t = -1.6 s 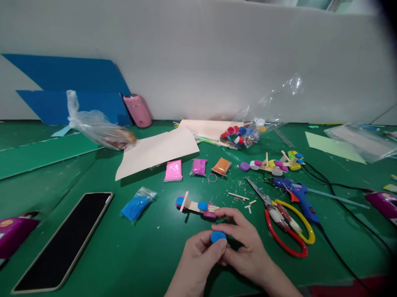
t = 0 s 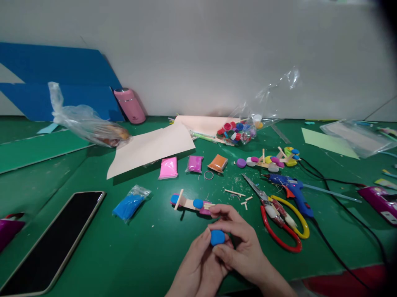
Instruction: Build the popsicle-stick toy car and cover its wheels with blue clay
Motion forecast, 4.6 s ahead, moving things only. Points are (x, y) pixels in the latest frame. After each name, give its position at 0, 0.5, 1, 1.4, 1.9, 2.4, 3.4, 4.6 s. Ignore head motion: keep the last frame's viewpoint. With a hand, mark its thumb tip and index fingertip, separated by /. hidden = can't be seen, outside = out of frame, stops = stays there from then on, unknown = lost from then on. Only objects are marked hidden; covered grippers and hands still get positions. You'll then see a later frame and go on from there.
blue clay oval piece: (218, 238) (217, 235) (208, 229) (211, 230) (212, 232) (218, 237) (220, 242) (220, 239)
left hand: (212, 230)/(219, 229) (209, 230)/(216, 235) (213, 229)/(216, 231) (216, 231)/(219, 235) (216, 230)/(217, 237) (217, 231)/(221, 241) (223, 236)/(225, 251) (217, 233)/(219, 249)
right hand: (218, 252)/(209, 229) (218, 246)/(209, 229) (221, 251)/(215, 221) (221, 261)/(216, 224) (222, 256)/(218, 224) (219, 246)/(213, 230) (218, 249)/(209, 236) (219, 249)/(214, 230)

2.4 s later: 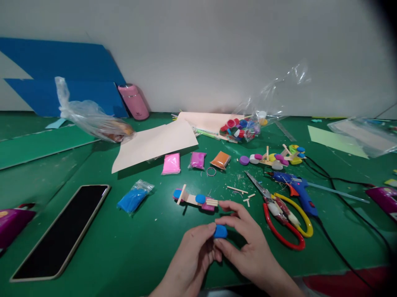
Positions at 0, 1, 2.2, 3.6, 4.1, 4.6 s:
blue hot glue gun: (298, 186) (298, 186) (298, 186) (298, 186) (297, 185) (310, 185)
left hand: (219, 225)/(222, 235) (224, 230)/(227, 245) (219, 228)/(221, 243) (223, 231)/(218, 236) (219, 226)/(218, 230) (219, 230)/(217, 234)
right hand: (221, 240)/(215, 224) (220, 243)/(211, 230) (221, 243)/(216, 224) (222, 243)/(218, 219) (309, 198)/(315, 193) (312, 198)/(309, 199)

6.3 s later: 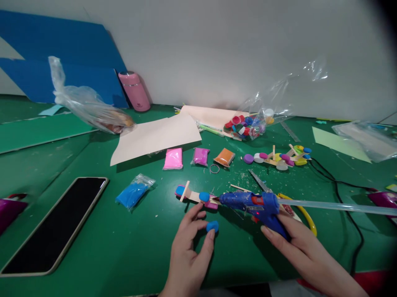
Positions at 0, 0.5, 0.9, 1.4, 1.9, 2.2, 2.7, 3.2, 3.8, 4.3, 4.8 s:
right hand: (263, 231)/(256, 212) (263, 230)/(253, 211) (262, 231)/(252, 210) (264, 230)/(256, 214) (266, 230)/(257, 211) (268, 232)/(259, 211) (264, 230)/(255, 213) (265, 233)/(257, 220) (265, 232)/(261, 227) (270, 234)/(262, 218) (266, 231)/(267, 229)

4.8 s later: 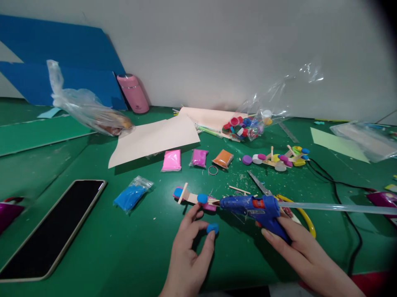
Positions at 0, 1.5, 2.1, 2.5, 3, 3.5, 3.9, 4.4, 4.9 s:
blue clay oval piece: (212, 229) (212, 229) (212, 228) (213, 229) (212, 228) (212, 228) (213, 228) (208, 229) (229, 241)
blue hot glue gun: (262, 209) (268, 209) (268, 208) (268, 211) (269, 207) (270, 212) (269, 204) (295, 184) (297, 187)
left hand: (210, 232)/(211, 229) (211, 232)/(212, 229) (211, 231)/(212, 229) (211, 231)/(212, 229) (210, 231)/(212, 228) (210, 231)/(212, 229) (210, 231)/(212, 228) (209, 233)/(209, 232) (232, 238)/(229, 247)
right hand: (264, 232)/(265, 231) (271, 235)/(264, 218) (270, 233)/(263, 216) (271, 238)/(264, 218) (271, 232)/(265, 217) (272, 239)/(266, 221) (270, 227)/(264, 214) (301, 201)/(296, 194) (305, 196)/(306, 190)

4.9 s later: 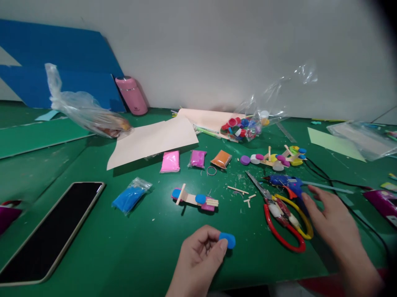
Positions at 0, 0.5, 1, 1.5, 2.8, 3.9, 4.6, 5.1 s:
blue clay oval piece: (227, 240) (222, 236) (224, 238) (223, 240) (212, 201) stops
left hand: (229, 238)/(227, 247) (225, 234)/(221, 242) (227, 237)/(227, 249) (228, 238)/(226, 251) (212, 230)/(216, 224) (212, 231)/(217, 222) (210, 230)/(216, 207) (211, 225)/(217, 202)
right hand: (302, 195)/(303, 189) (219, 250)/(219, 221) (224, 247)/(216, 231) (221, 248)/(214, 231) (215, 207)/(210, 196) stops

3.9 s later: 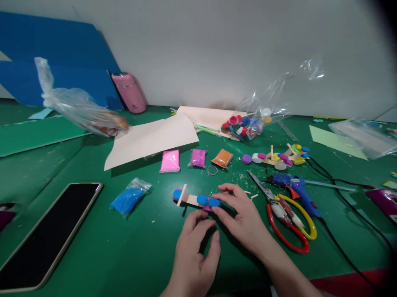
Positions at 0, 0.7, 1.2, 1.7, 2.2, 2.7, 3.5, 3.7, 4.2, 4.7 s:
left hand: (214, 234)/(219, 224) (213, 233)/(219, 209) (214, 228)/(220, 203) (215, 229)/(219, 202) (215, 228)/(219, 201) (213, 231)/(218, 203) (203, 230)/(203, 214) (203, 228)/(203, 212) stops

